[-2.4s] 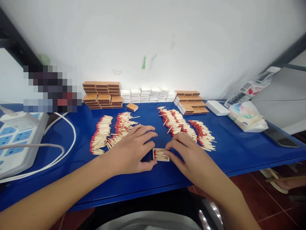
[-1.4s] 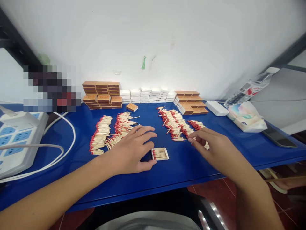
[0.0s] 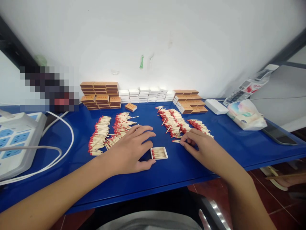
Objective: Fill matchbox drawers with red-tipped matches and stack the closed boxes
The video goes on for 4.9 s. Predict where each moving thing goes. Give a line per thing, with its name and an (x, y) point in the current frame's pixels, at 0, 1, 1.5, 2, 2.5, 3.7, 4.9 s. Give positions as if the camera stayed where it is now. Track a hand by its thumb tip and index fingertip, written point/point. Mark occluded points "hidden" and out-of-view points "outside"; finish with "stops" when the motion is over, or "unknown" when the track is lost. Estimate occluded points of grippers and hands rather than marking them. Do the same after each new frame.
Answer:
small bunch of red-tipped matches: (177, 141) (159, 152) hidden hidden hidden hidden hidden
small bunch of red-tipped matches: hidden hidden hidden (180, 138) (177, 142) (161, 152) (160, 153)
right hand: (183, 140)/(183, 145) (164, 149)/(163, 155) (182, 140)/(179, 144) (183, 138)/(185, 141) (181, 140)/(183, 145) (169, 149)/(168, 154) (166, 152)/(166, 157)

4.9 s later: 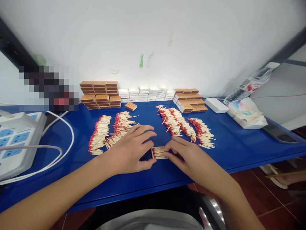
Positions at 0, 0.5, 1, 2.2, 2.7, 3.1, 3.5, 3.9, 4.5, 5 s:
small bunch of red-tipped matches: hidden hidden (189, 136) (162, 152) (160, 152) (159, 151) hidden hidden hidden hidden
right hand: (166, 151)/(166, 156) (162, 148)/(162, 151) (186, 136)/(184, 138) (169, 149)/(170, 154) (167, 149)/(166, 154) (167, 150)/(163, 154) (167, 149)/(164, 152) (165, 147)/(163, 151) (164, 147)/(164, 151) (185, 134)/(181, 133)

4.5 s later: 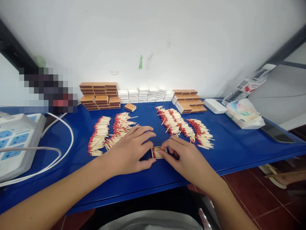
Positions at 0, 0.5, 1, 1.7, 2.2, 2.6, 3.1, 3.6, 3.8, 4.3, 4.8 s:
small bunch of red-tipped matches: hidden hidden (174, 136) (158, 151) (157, 152) hidden hidden hidden hidden hidden hidden
right hand: (163, 148)/(164, 152) (184, 135)/(180, 134) (179, 133)/(179, 137) (162, 149)/(159, 155) (162, 149)/(160, 153) (167, 148)/(165, 153) (165, 148)/(162, 151) (168, 145)/(164, 147) (179, 135)/(175, 137) (178, 136)/(178, 141) (174, 137)/(175, 140)

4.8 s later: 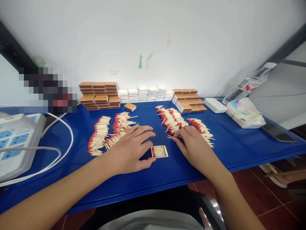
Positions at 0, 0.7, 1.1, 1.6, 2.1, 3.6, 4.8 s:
small bunch of red-tipped matches: (171, 137) (160, 151) (159, 152) hidden hidden hidden hidden
right hand: (174, 137)/(175, 140) (166, 149)/(166, 154) (166, 151)/(164, 157) (164, 152)/(163, 158) (165, 153)/(164, 159) (171, 146)/(172, 151) (178, 137)/(175, 136)

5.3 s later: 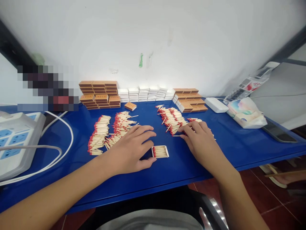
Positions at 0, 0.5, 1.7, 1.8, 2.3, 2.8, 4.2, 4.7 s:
small bunch of red-tipped matches: (176, 135) (175, 138) (174, 145) (172, 145) (159, 152) (160, 151) hidden hidden
right hand: (183, 133)/(180, 132) (180, 134)/(179, 138) (174, 143)/(174, 144) (175, 143)/(176, 145) (163, 151)/(164, 155) (165, 149)/(165, 152) (164, 152)/(164, 157) (161, 150)/(164, 155)

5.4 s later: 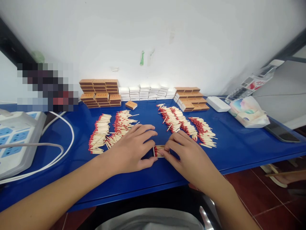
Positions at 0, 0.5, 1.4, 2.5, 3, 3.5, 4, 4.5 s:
small bunch of red-tipped matches: hidden hidden (176, 134) (178, 139) (177, 140) (164, 152) (161, 152) hidden
right hand: (161, 149)/(166, 154) (165, 146)/(167, 149) (181, 133)/(178, 134) (182, 139)/(182, 140) (181, 139)/(182, 142) (169, 149)/(169, 154) stops

